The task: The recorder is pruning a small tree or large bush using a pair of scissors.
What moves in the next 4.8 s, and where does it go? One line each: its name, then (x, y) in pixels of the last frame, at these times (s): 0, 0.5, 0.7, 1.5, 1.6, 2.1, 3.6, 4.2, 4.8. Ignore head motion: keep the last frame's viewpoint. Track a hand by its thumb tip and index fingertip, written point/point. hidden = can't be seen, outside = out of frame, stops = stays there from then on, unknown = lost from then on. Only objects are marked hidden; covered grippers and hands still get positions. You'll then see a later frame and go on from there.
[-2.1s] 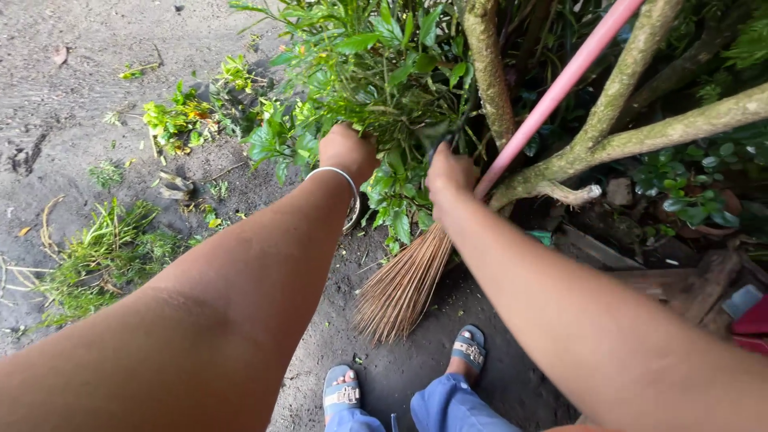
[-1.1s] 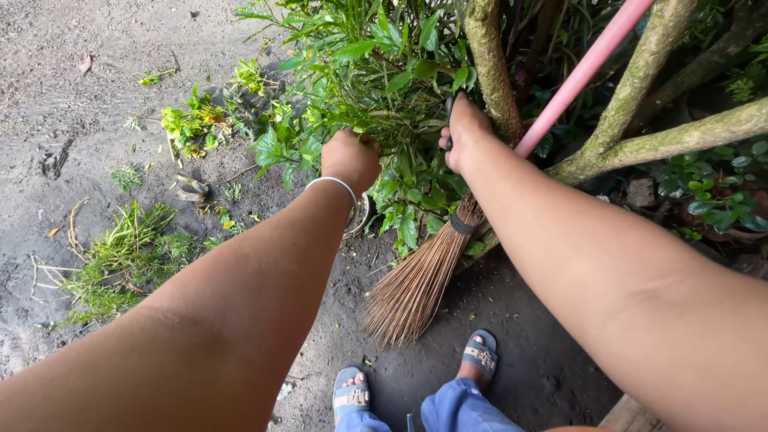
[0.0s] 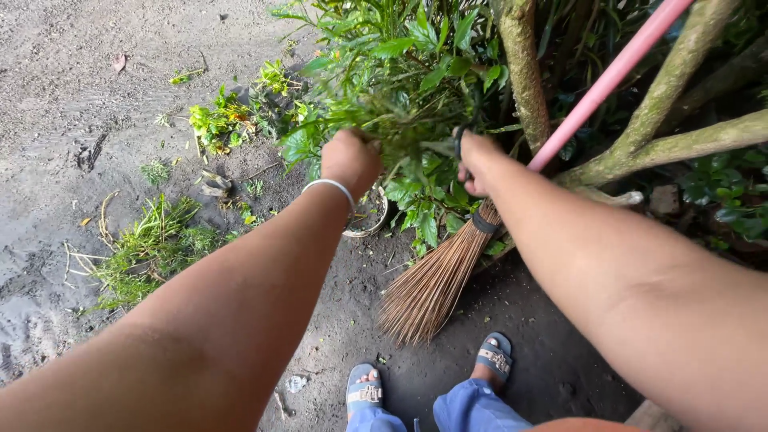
black-handled scissors: (462, 136) (444, 203) (443, 210) (228, 201) (227, 195) (97, 192) (330, 273) (467, 315) (482, 264)
narrow-leaved sprig: (386, 127) (337, 152) (301, 144) (179, 174) (166, 186) (3, 181) hidden hidden hidden
left hand: (378, 145)/(373, 146) (305, 137)/(305, 145) (262, 130)/(266, 139) (147, 166)/(167, 174) (147, 184)/(161, 195) outside (296, 319)/(337, 266) (362, 230)/(366, 219) (405, 204)/(406, 202)
right hand: (457, 133)/(458, 155) (430, 205)/(440, 237) (424, 218)/(435, 250) (212, 166)/(224, 233) (210, 167)/(230, 222) (78, 203)/(134, 233) (325, 304)/(314, 289) (457, 300)/(449, 343) (461, 266)/(475, 294)

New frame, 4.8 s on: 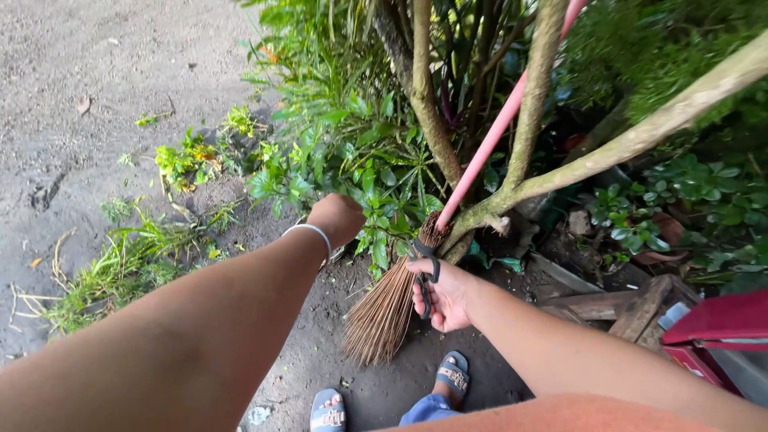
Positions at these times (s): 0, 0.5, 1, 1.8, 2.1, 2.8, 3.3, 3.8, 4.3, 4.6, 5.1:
black-handled scissors: (424, 264) (413, 256) (409, 255) (409, 250) (416, 250) (411, 250) (410, 244) (404, 274) (310, 261) (293, 214) (262, 160)
small broad-leaved twig: (382, 230) (397, 229) (387, 231) (388, 231) (374, 231) (366, 254) (374, 235) (311, 236) hidden hidden hidden
left hand: (359, 218)/(361, 217) (392, 231)/(374, 232) (364, 242)/(362, 241) (377, 235)/(374, 237) (361, 230)/(362, 233) (342, 279)/(347, 273) (362, 247)/(356, 257) (302, 253)/(298, 254) (60, 196)/(65, 197) (83, 175)/(115, 193) (216, 213)/(265, 202)
right hand: (407, 267)/(419, 290) (395, 246)/(406, 265) (395, 256)/(407, 261) (395, 251)/(405, 259) (401, 249)/(408, 260) (398, 237)/(405, 253) (391, 237)/(403, 250) (386, 269)/(400, 288) (312, 282)/(321, 286) (286, 243)/(291, 248) (282, 218)/(272, 200)

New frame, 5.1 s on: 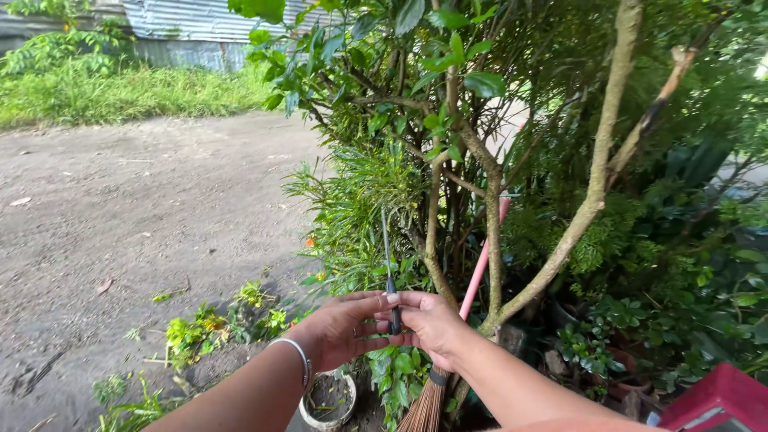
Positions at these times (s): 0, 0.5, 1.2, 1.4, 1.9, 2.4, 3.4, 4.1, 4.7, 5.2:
black-handled scissors: (390, 281) (413, 259) (412, 258) (413, 260) (438, 229) (444, 260) (474, 286) (467, 239) (467, 222) (463, 220)
bushy narrow-leaved branch: (378, 182) (378, 182) (378, 182) (378, 182) (378, 182) (378, 182) (389, 186) (386, 205) (391, 209) (396, 209)
left hand: (388, 298)/(393, 300) (407, 274)/(407, 280) (358, 248)/(358, 254) (346, 244)/(356, 255) (362, 245)/(368, 250) (373, 251)/(377, 253) (402, 218)/(404, 205) (392, 231)/(393, 224) (402, 233)/(399, 227) (410, 235)/(407, 229)
right hand: (392, 312)/(383, 305) (413, 287)/(400, 283) (407, 284)/(414, 291) (414, 282)/(415, 292) (441, 249)/(440, 249) (446, 283)/(446, 291) (477, 290)/(468, 304) (471, 240)/(469, 256) (467, 217)/(473, 233) (455, 214)/(465, 230)

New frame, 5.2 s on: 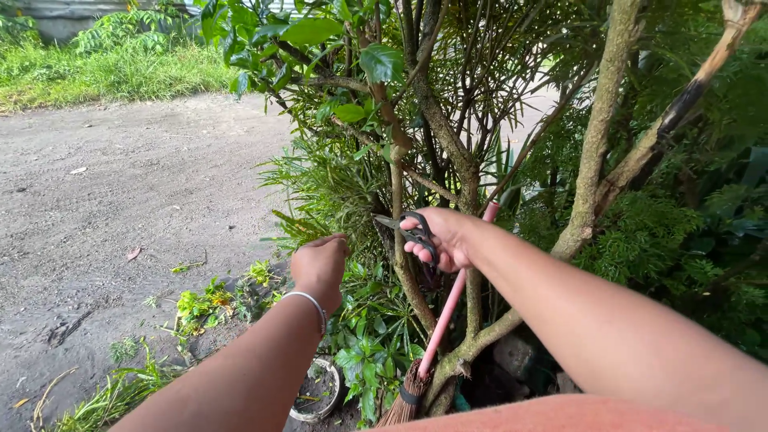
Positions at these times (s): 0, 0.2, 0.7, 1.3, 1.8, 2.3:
black-handled scissors: (409, 232) (406, 230) (408, 246) (398, 235) (402, 237) (390, 233)
bushy narrow-leaved branch: (336, 211) (335, 215) (328, 225) (332, 225) (326, 236) (330, 212)
left hand: (342, 244)/(345, 236) (346, 244)/(347, 240) (337, 255)/(340, 251) (342, 254)/(343, 249) (335, 263)/(338, 259) (331, 263)/(336, 259)
right hand: (401, 223)/(410, 244) (395, 221)/(407, 243) (407, 236)/(410, 260) (385, 245)/(400, 250) (391, 240)/(411, 248) (383, 249)/(401, 251)

